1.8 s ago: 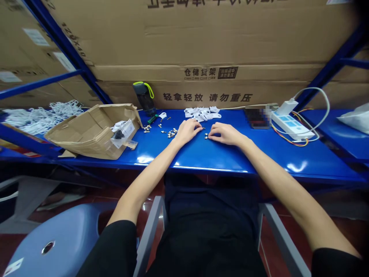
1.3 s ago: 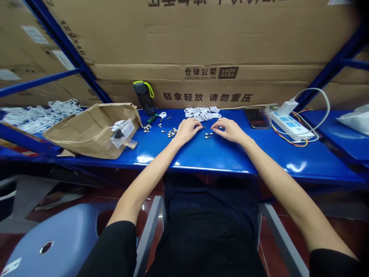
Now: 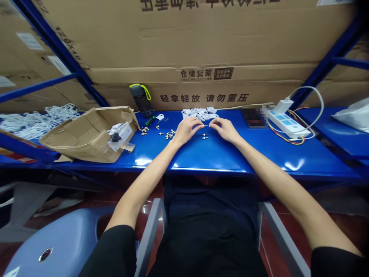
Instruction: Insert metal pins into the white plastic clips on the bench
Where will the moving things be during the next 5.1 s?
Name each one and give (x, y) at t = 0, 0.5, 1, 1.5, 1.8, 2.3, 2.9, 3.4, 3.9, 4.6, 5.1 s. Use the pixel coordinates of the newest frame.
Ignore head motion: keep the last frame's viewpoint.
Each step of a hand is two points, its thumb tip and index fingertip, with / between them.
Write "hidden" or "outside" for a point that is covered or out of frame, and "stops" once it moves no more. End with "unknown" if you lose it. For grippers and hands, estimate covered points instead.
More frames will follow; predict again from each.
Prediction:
small metal pin: (209, 125) (207, 125) (207, 123) (207, 124) (207, 123) (205, 125) (205, 125) (205, 132) stops
left hand: (204, 126)/(203, 127) (204, 124)/(204, 125) (205, 124)/(203, 125) (205, 124)/(202, 126) (205, 124)/(203, 125) (206, 126)/(205, 127) (206, 127)/(204, 127) (198, 126)/(198, 127) stops
right hand: (209, 125)/(209, 127) (208, 122)/(210, 123) (207, 124)/(209, 124) (206, 124)/(208, 123) (206, 125)/(207, 121) (205, 128)/(206, 125) (205, 127)/(205, 128) (206, 132)/(206, 132) (207, 129)/(206, 130) (220, 128)/(217, 125) (217, 128)/(217, 128)

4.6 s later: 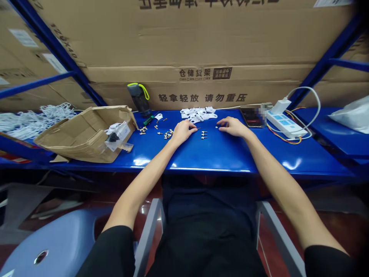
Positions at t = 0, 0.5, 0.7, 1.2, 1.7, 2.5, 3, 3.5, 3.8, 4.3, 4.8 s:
small metal pin: (216, 127) (215, 128) (212, 125) (207, 126) (206, 126) stops
left hand: (197, 129)/(197, 129) (196, 128)/(196, 130) (199, 126)/(198, 128) (203, 126)/(202, 128) stops
right hand: (219, 128)/(216, 125) (216, 128)/(215, 128) (213, 126)/(212, 127) (208, 127)/(207, 126) (207, 127)/(206, 126) (206, 125)/(207, 126) (205, 125)/(206, 124) stops

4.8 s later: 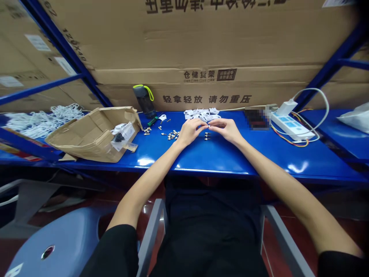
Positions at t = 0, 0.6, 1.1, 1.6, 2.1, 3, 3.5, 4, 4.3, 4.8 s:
left hand: (208, 126)/(207, 127) (208, 127)/(207, 128) (208, 127)/(207, 128) (206, 128)/(206, 129) (204, 129)/(204, 129) (198, 141)/(199, 141) (199, 145)/(200, 140) stops
right hand: (208, 128)/(208, 126) (208, 127)/(209, 129) (208, 128)/(208, 129) (210, 130)/(209, 131) (210, 130)/(209, 131) (222, 142)/(220, 135) (221, 149)/(219, 140) stops

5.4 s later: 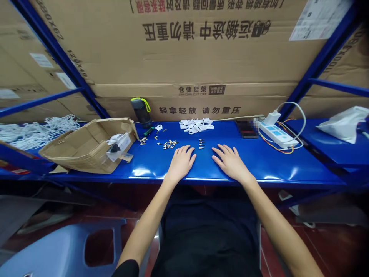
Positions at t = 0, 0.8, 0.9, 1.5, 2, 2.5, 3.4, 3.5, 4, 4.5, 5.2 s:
pile of small metal pins: (170, 145) (170, 145) (170, 145) (170, 145) (170, 145) (170, 145) (173, 143) (174, 144) (183, 143) (173, 144) (173, 144)
left hand: (195, 154)/(195, 149) (194, 137)/(193, 140) (194, 132)/(193, 136) (172, 120)/(174, 123) (163, 142)/(163, 141) (156, 148)/(157, 143) (167, 149)/(172, 141) (167, 148)/(171, 138) (184, 148)/(184, 149) (201, 146)/(200, 147) (199, 144)/(199, 146)
right hand: (213, 157)/(212, 148) (212, 145)/(210, 141) (210, 139)/(209, 138) (192, 148)/(197, 134) (191, 147)/(194, 137) (182, 146)/(184, 137) (177, 150)/(176, 136) (181, 151)/(180, 136) (187, 149)/(185, 148) (202, 144)/(200, 147) (199, 144)/(198, 145)

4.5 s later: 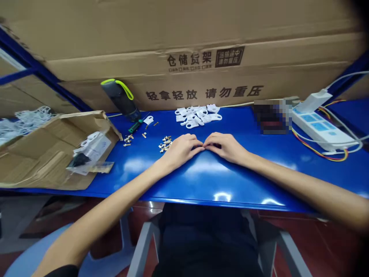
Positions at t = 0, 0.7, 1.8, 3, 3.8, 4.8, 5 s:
left hand: (204, 148)/(203, 148) (200, 145)/(201, 146) (180, 135)/(178, 136) (184, 134)/(184, 137) (185, 137)/(185, 138) (189, 144)/(189, 143) (188, 142)/(189, 142)
right hand: (205, 147)/(202, 150) (201, 146)/(200, 146) (190, 146)/(186, 142) (190, 140)/(188, 140) (195, 139)/(191, 138) (192, 141)/(191, 142) (192, 141)/(191, 142)

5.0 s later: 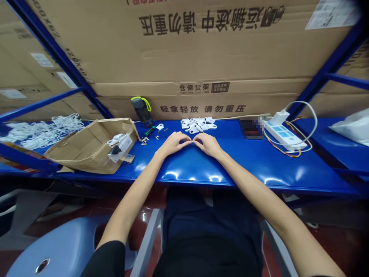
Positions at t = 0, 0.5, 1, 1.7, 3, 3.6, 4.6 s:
left hand: (191, 142)/(191, 143) (192, 142)/(192, 142) (186, 141)/(185, 143) (182, 137)/(181, 138) (193, 141)/(193, 143) (188, 141)/(186, 142) (185, 142)/(183, 144)
right hand: (194, 142)/(193, 143) (192, 143)/(191, 143) (200, 140)/(197, 141) (200, 137)/(197, 138) (194, 142)/(192, 143) (201, 141)/(201, 141) (199, 140)/(195, 141)

